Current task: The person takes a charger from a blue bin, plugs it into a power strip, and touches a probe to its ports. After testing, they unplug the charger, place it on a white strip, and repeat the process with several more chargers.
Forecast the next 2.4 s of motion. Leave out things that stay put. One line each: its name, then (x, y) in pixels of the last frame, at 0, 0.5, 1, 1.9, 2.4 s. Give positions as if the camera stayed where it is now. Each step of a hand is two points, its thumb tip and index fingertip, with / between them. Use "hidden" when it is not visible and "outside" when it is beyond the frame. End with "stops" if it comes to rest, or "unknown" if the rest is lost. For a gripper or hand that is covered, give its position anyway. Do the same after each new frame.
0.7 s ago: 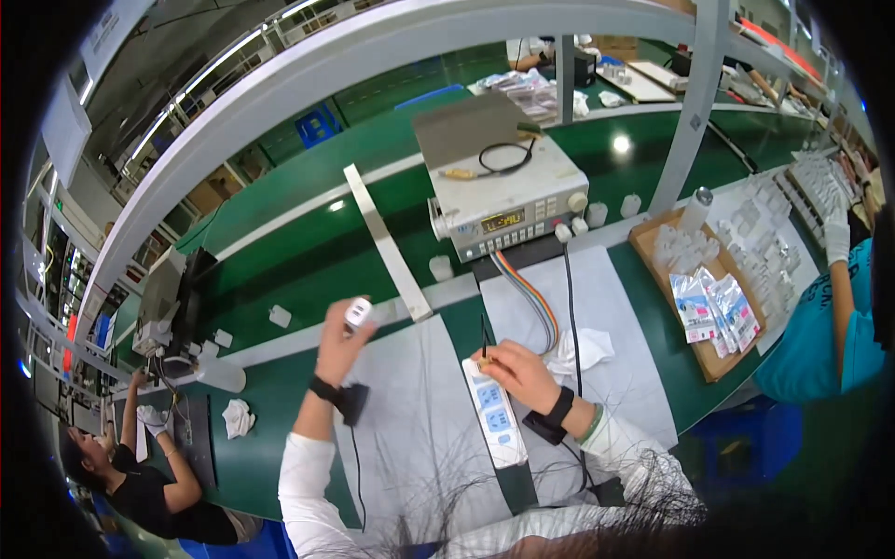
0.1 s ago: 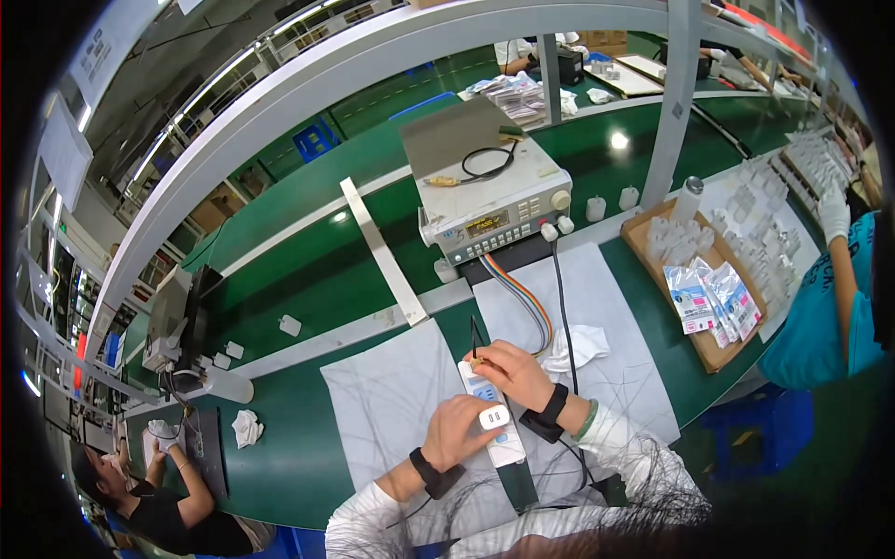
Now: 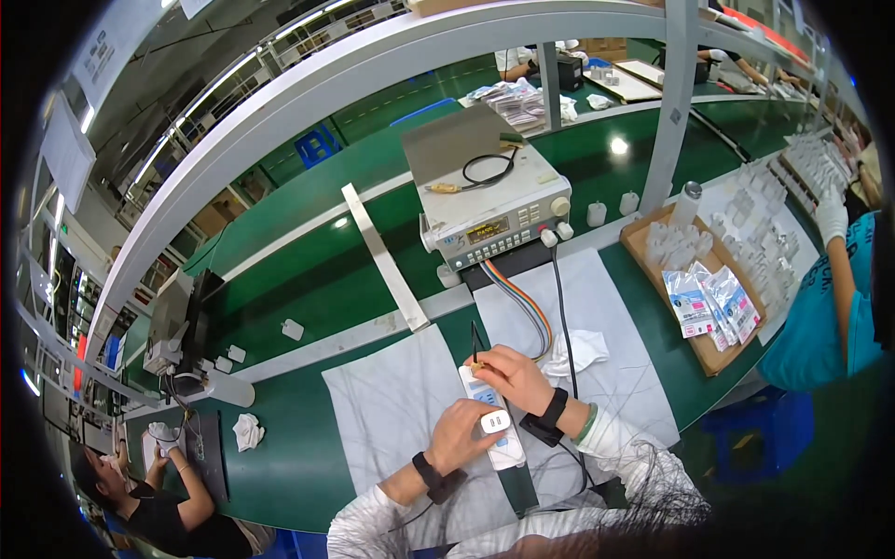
white USB charger: (471, 372) (471, 371) (439, 349) (410, 275) (410, 275)
white USB charger: (292, 330) (292, 330) (292, 330) (369, 342) (425, 349)
yellow test probe with black cable: (477, 366) (496, 370) (506, 417) (495, 425) (501, 418)
left hand: (498, 434)/(497, 409) (486, 390)/(481, 358) (474, 374)/(470, 344) (299, 328)/(299, 330) (446, 369)/(441, 341)
right hand: (480, 374)/(475, 358) (494, 379)/(487, 367) (504, 427)/(498, 412) (494, 436)/(485, 421) (500, 429)/(493, 414)

